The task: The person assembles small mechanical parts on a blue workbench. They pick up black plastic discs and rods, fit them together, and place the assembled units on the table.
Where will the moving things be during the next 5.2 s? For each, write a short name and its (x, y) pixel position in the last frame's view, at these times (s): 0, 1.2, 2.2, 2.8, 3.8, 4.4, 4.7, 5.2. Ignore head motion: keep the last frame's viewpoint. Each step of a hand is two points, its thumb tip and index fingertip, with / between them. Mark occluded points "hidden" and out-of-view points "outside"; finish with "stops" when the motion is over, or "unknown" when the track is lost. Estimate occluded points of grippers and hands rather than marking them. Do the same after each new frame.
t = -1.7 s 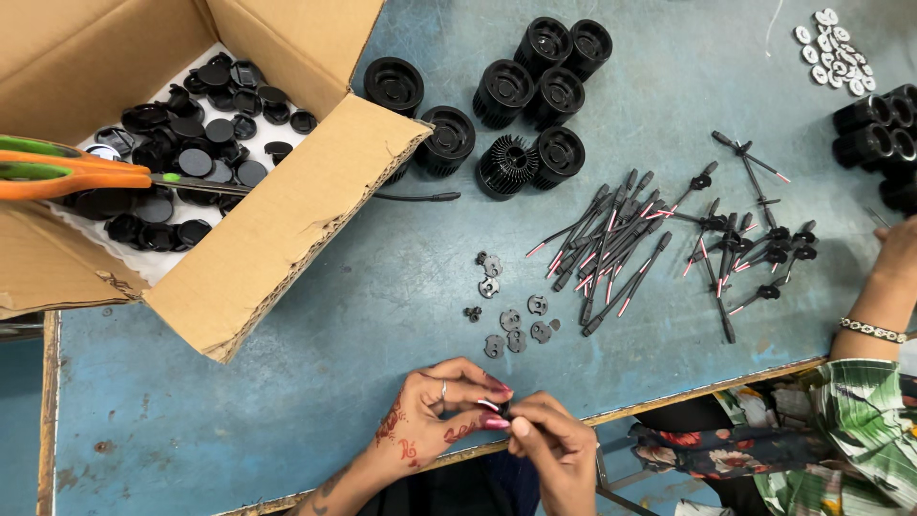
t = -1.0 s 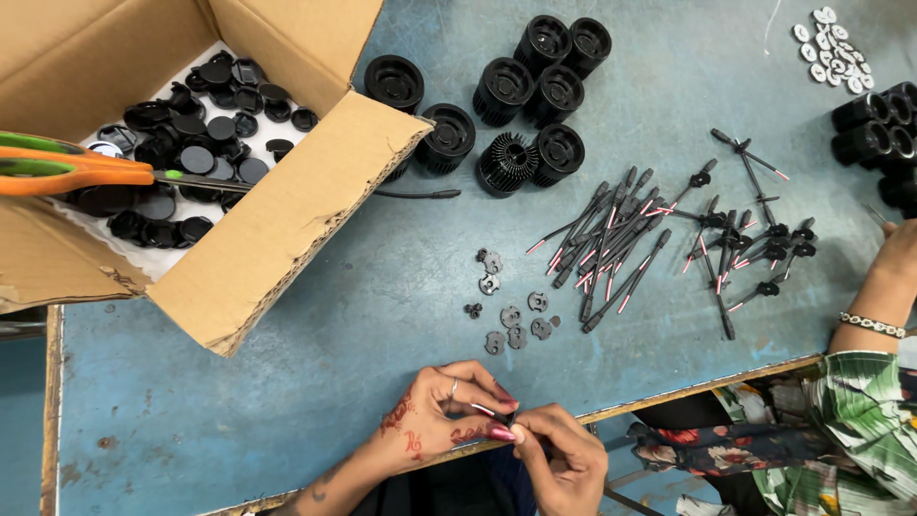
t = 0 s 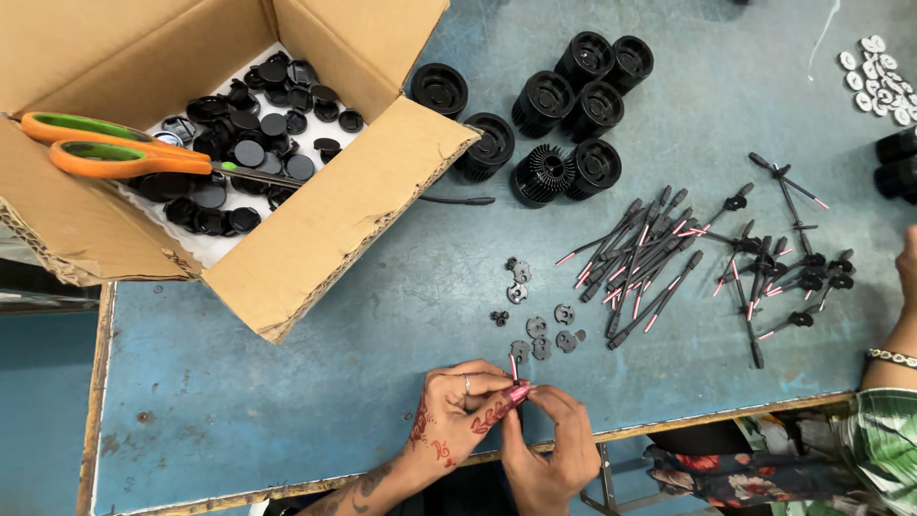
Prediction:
black cable rod with red and white wire tips: (519, 401) (532, 407) (526, 422) (478, 392) (518, 398) (521, 408) stops
tiny black grommet: (500, 317) (500, 317) (500, 317) (500, 317) (544, 377) (543, 389) (542, 392) (539, 395)
left hand: (513, 399)/(523, 388) (530, 383)/(534, 385) (532, 391)/(534, 391) (495, 360)/(511, 342) (522, 397)/(522, 400) (530, 407)/(529, 414) stops
right hand: (513, 399)/(537, 392) (521, 404)/(549, 397) (542, 422)/(543, 412) (563, 363)/(564, 345) (554, 390)/(551, 373) (553, 399)/(545, 382) (555, 399)/(544, 385) (552, 403)/(541, 392)

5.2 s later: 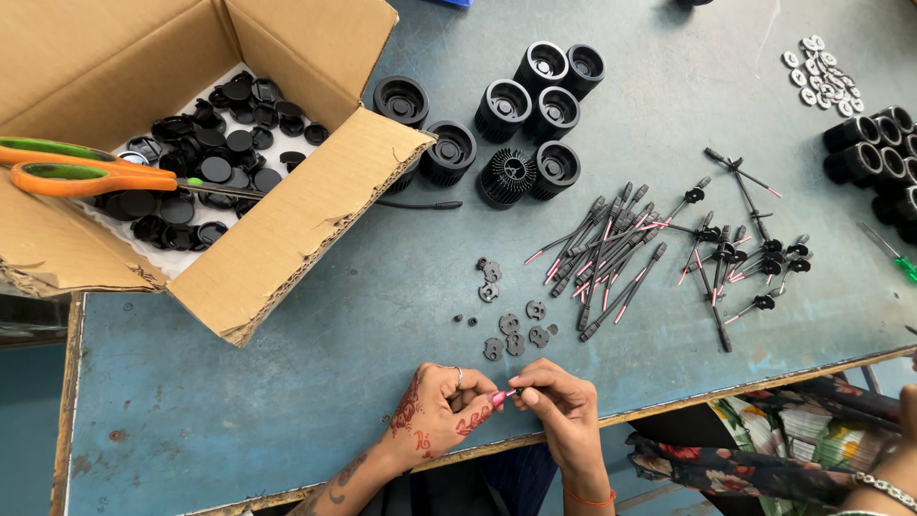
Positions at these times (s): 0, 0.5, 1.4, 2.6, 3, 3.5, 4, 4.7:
black cable rod with red and white wire tips: (491, 403) (492, 403) (504, 407) (504, 396) (511, 403) (516, 409) (511, 409) (729, 263)
left hand: (500, 398)/(498, 406) (499, 397)/(496, 400) (505, 407)/(511, 404) (518, 390)/(522, 386) (533, 401)/(535, 396) (528, 422)/(521, 411) (494, 434)/(495, 422) (475, 423)/(483, 388)
right hand: (525, 395)/(514, 385) (515, 395)/(507, 382) (526, 399)/(523, 373) (527, 388)/(523, 380) (543, 388)/(539, 379) (561, 393)/(558, 380) (564, 389)/(560, 379) (739, 361)/(729, 343)

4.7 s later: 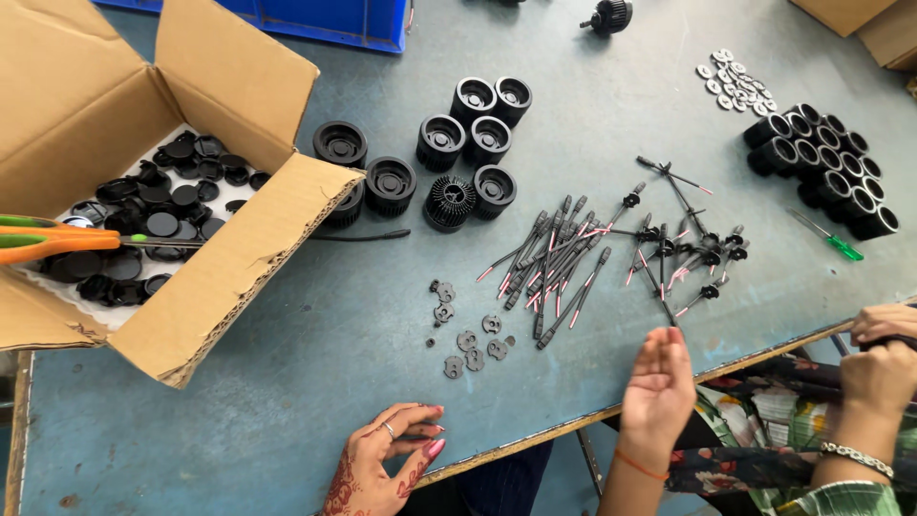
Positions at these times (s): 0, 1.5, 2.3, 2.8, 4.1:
black cable rod with red and white wire tips: hidden (426, 442) (508, 428) (517, 434) (493, 430)
left hand: (436, 443)/(442, 407) (409, 414)/(421, 403) (460, 384)/(456, 356) (456, 379)/(463, 364) (455, 409)/(462, 385)
right hand: (683, 346)/(673, 330) (446, 463)/(447, 447) (502, 424)/(492, 402) (505, 423)/(488, 418) (479, 406)/(478, 433)

